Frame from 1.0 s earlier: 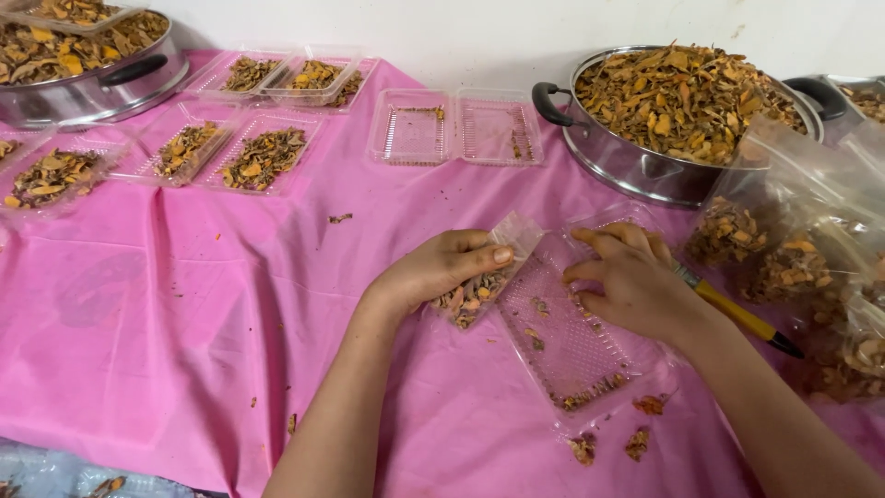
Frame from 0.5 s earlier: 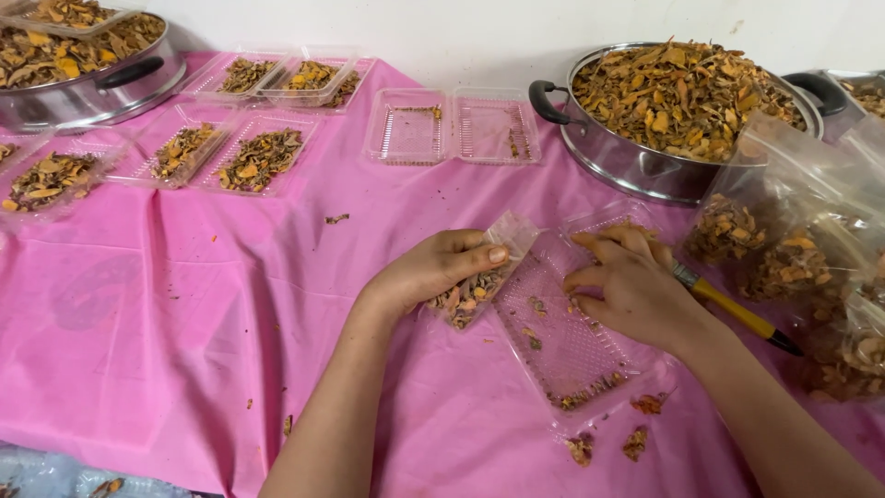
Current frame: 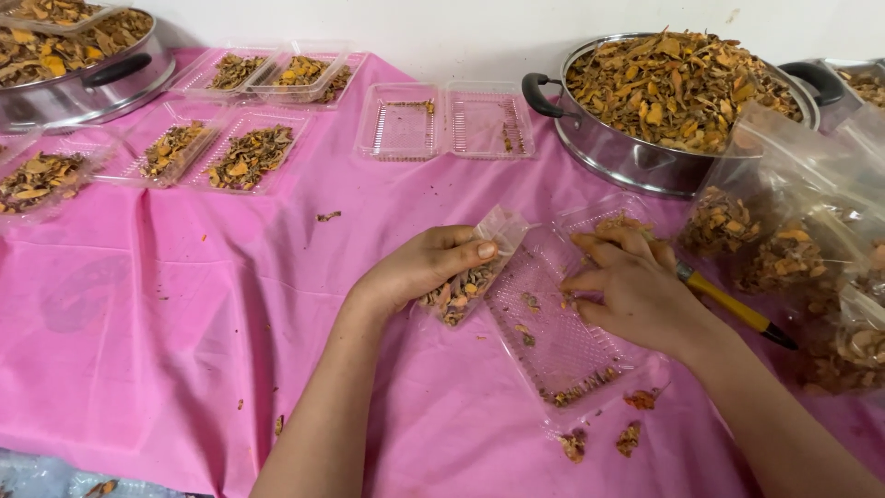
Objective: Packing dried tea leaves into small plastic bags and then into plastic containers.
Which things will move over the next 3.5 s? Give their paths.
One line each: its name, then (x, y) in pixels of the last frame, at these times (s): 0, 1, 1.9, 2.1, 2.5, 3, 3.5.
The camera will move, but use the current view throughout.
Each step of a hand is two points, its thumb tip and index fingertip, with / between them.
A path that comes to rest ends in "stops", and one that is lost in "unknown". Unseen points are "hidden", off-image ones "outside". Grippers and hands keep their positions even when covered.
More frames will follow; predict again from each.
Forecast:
right hand: (579, 310)/(569, 289) (567, 310)/(572, 308) (540, 320)/(527, 300) (538, 314)/(532, 311) (532, 307)/(531, 309) (536, 229)/(518, 214) (545, 235)/(523, 220)

